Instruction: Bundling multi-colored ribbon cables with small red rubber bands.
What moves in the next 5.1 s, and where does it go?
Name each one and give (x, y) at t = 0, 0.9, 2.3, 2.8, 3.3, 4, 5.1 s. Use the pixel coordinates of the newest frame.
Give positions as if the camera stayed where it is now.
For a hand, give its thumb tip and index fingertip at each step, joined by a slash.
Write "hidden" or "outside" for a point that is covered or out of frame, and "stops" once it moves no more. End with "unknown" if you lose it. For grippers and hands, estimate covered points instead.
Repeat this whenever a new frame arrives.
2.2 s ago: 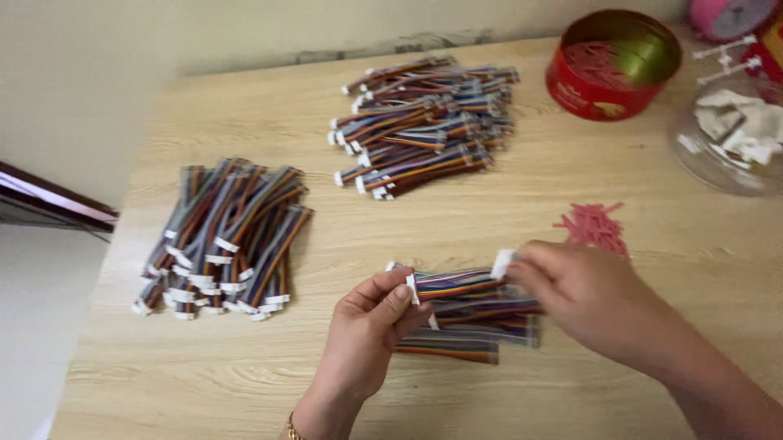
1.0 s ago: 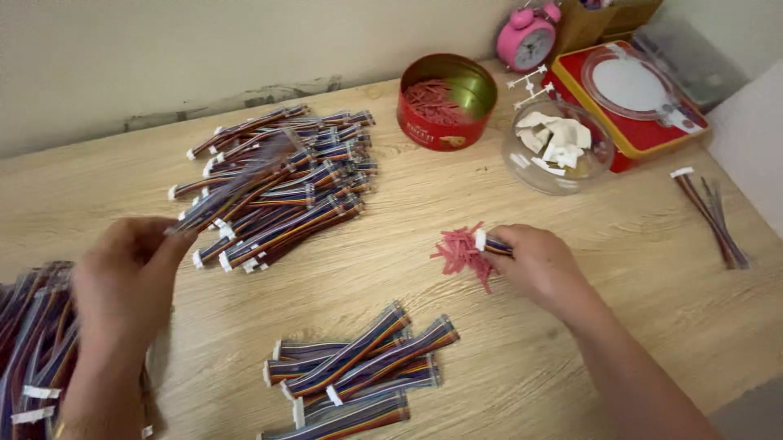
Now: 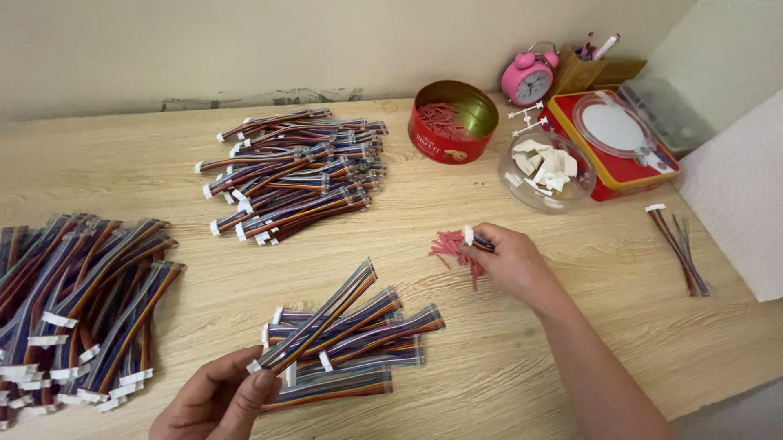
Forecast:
bunch of multi-colored ribbon cables: (487, 244) (449, 334) (380, 353) (382, 356) (379, 372) (379, 375) (377, 390)
multi-colored ribbon cable: (318, 318) (363, 318) (415, 307) (404, 315) (423, 309) (406, 313) (410, 314)
left hand: (260, 375)/(254, 355) (321, 357)/(320, 332) (339, 349)/(339, 327) (336, 352)/(327, 325) (340, 359)/(331, 331) (336, 358)/(312, 321) (338, 356)/(310, 328)
right hand: (461, 250)/(463, 246) (425, 288)/(419, 286) (369, 369)/(331, 325) (366, 387)/(340, 339) (378, 395)/(344, 345) (365, 385)/(341, 347) (363, 401)/(341, 354)

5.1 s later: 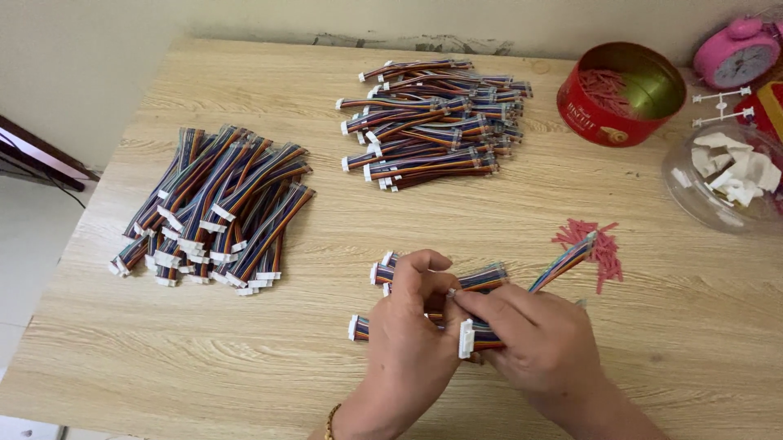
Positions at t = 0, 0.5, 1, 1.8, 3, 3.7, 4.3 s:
bunch of multi-colored ribbon cables: (492, 339) (494, 336) (495, 322) (505, 319) (558, 308) (568, 289) (670, 289)
multi-colored ribbon cable: (538, 280) (543, 276) (533, 278) (527, 283) (502, 267) (471, 338) (471, 338)
left hand: (458, 297)/(440, 263) (460, 293)/(435, 255) (455, 292)/(439, 256) (458, 300)/(462, 269) (452, 295)/(455, 275) (408, 292)/(404, 267) (376, 128)/(368, 127)
right hand: (472, 345)/(465, 295) (474, 338)/(466, 288) (477, 327)/(464, 280) (487, 334)/(474, 274) (489, 303)/(506, 295) (527, 302)/(538, 269) (641, 282)/(654, 278)

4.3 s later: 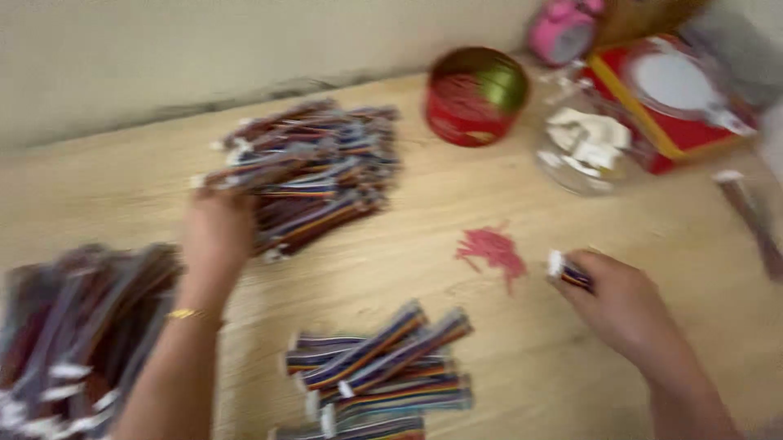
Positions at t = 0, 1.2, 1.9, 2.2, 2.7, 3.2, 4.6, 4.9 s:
bunch of multi-colored ribbon cables: (577, 276) (504, 359) (430, 377) (396, 387) (398, 407) (399, 417) (393, 425) (394, 413)
multi-colored ribbon cable: (267, 169) (373, 318) (400, 338) (425, 357) (428, 367) (434, 369) (425, 357) (421, 356)
small red rubber band: hidden (443, 340) (374, 366) hidden hidden hidden hidden hidden
left hand: (248, 198)/(240, 199) (312, 343)/(317, 320) (328, 354)/(335, 334) (347, 366)/(353, 346) (358, 382)/(353, 354) (357, 386)/(357, 359) (354, 386)/(338, 355) (351, 380)/(324, 345)
right hand: (551, 278)/(562, 267) (459, 358)/(448, 331) (388, 405)/(368, 348) (389, 402)/(352, 355) (404, 401)/(358, 371) (396, 413)/(363, 381) (383, 398)/(356, 380) (383, 402)/(353, 377)

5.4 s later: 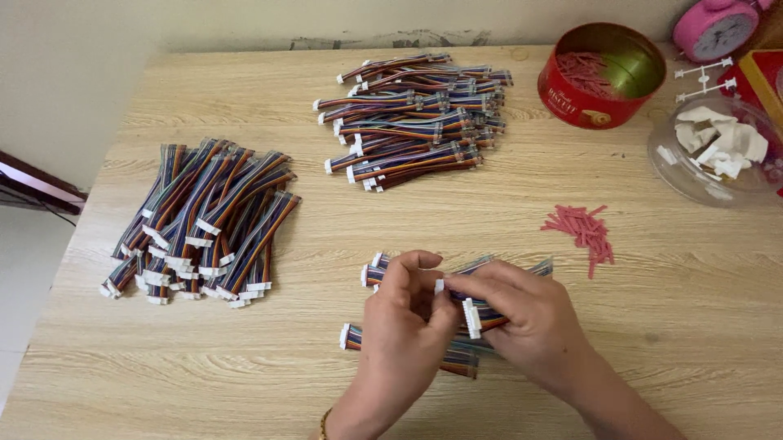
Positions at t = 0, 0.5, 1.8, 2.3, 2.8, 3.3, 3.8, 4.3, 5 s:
bunch of multi-colored ribbon cables: (495, 315) (503, 308) (490, 302) (549, 305) (530, 302) (626, 263) (624, 273) (630, 282) (623, 303)
multi-colored ribbon cable: (499, 279) (508, 276) (515, 282) (506, 273) (489, 271) (424, 358) stops
multi-colored ribbon cable: (406, 160) (406, 160) (406, 160) (406, 160) (406, 160) (406, 160) (406, 157) (407, 149) (452, 276)
left hand: (448, 294)/(438, 262) (444, 289)/(435, 258) (447, 290)/(448, 272) (450, 299)/(453, 278) (448, 303)/(452, 286) (366, 247)/(366, 233) (355, 178)/(347, 170) (343, 167)/(341, 162) (378, 262)/(378, 237)
right hand: (476, 321)/(451, 278) (481, 326)/(456, 276) (466, 328)/(456, 271) (482, 301)/(497, 295) (475, 300)/(489, 299) (594, 276)/(617, 264) (604, 278)/(617, 274) (588, 265)/(600, 262) (583, 265)/(573, 244)

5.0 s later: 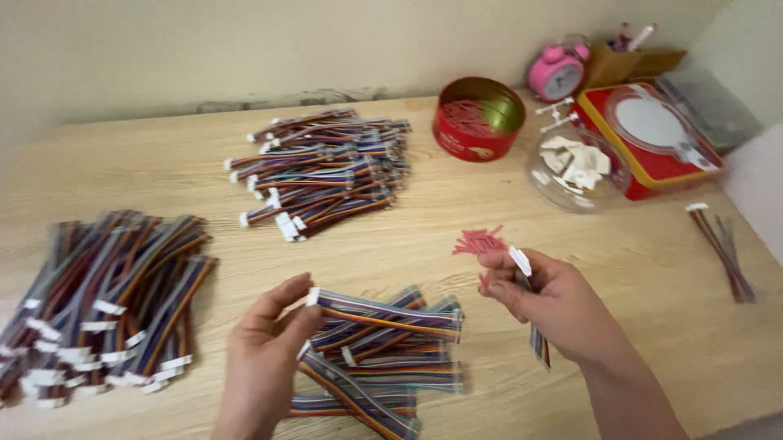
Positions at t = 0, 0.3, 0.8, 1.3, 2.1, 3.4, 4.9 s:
bunch of multi-colored ribbon cables: (532, 312) (489, 322) (436, 321) (429, 312) (404, 337) (416, 333) (460, 317)
multi-colored ribbon cable: (385, 313) (386, 306) (415, 269) (403, 280) (400, 299) (408, 306) (411, 320)
small red rubber band: (483, 282) (451, 294) (386, 316) hidden hidden (374, 332) hidden
left hand: (312, 311)/(309, 285) (327, 313)/(327, 292) (339, 304)/(345, 295) (346, 309)/(352, 295) (369, 327)/(367, 300) (359, 327)/(363, 300) (379, 338)/(380, 320)
right hand: (496, 283)/(486, 265) (452, 304)/(446, 305) (400, 330)/(382, 308) (394, 316)/(387, 314) (395, 344)/(363, 297) (402, 361)/(366, 312) (393, 337)/(417, 328)

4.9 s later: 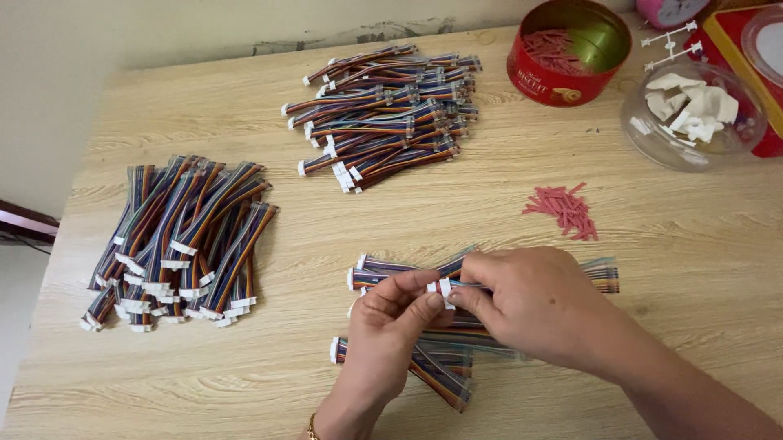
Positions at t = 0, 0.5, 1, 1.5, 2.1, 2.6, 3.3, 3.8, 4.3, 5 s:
bunch of multi-colored ribbon cables: (526, 281) (526, 285) (542, 286) (489, 288) (485, 289) (491, 294) (490, 307) (498, 302) (495, 304) (497, 294)
multi-colored ribbon cable: (471, 281) (471, 284) (453, 284) (501, 265) (491, 263) (506, 271) (523, 273) (513, 277) (523, 272) (505, 278)
right hand: (450, 296)/(475, 289) (454, 302)/(474, 292) (465, 294)/(489, 279) (456, 319)/(438, 264) (461, 318)/(446, 273) (466, 322)/(451, 277) (475, 332)/(451, 282) (464, 330)/(449, 280) (469, 331)/(460, 282) (461, 322)/(459, 281)

